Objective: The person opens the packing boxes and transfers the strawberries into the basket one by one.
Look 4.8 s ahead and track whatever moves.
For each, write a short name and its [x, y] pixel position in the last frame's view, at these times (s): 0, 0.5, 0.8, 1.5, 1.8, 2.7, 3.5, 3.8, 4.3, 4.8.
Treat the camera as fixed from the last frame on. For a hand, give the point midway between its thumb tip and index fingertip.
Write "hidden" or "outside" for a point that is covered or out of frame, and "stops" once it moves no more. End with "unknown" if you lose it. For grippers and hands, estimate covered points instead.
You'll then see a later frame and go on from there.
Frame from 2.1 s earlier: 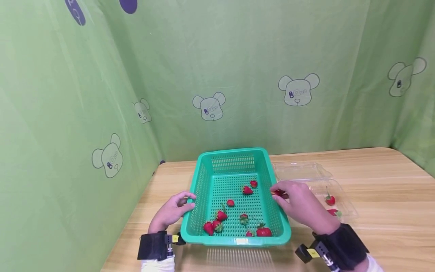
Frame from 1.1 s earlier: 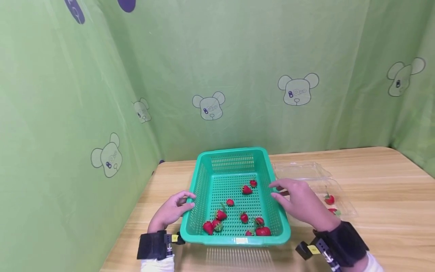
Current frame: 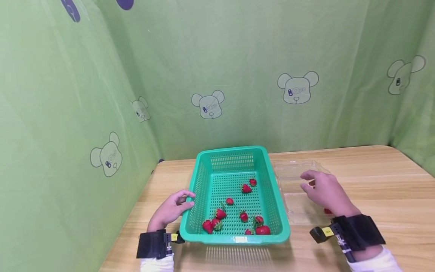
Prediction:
right hand: [310, 180] [325, 185] [328, 189] [328, 204] [325, 201] [317, 194] [315, 192] [314, 190] [313, 188] [311, 187]

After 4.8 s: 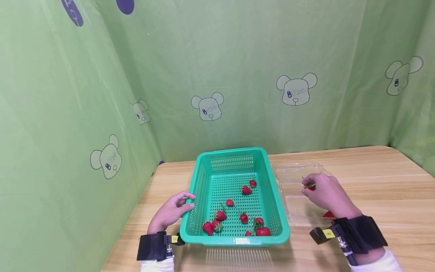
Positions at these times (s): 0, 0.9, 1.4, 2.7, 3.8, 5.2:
round strawberry with stem: [310, 187] [308, 185] [305, 185] [291, 190] [279, 193] [245, 206]
right hand: [311, 187] [308, 186] [305, 186] [292, 189] [281, 193] [317, 195]

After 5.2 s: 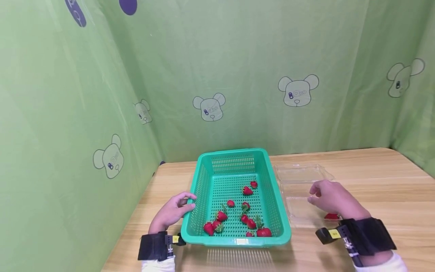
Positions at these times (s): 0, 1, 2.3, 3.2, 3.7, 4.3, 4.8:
elongated strawberry with stem: [332, 217] [332, 217] [314, 212] [310, 202] [309, 198] [304, 195] [299, 193]
right hand: [318, 196] [320, 195] [320, 205] [316, 197] [314, 193] [309, 191] [304, 189]

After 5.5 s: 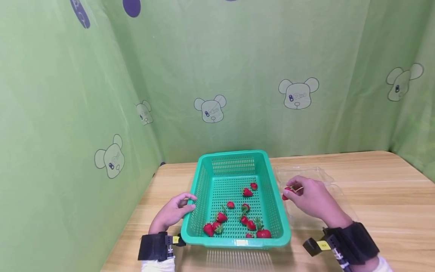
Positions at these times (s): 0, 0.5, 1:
elongated strawberry with stem: [287, 193] [277, 196] [272, 195]
right hand: [294, 189] [284, 192] [280, 191]

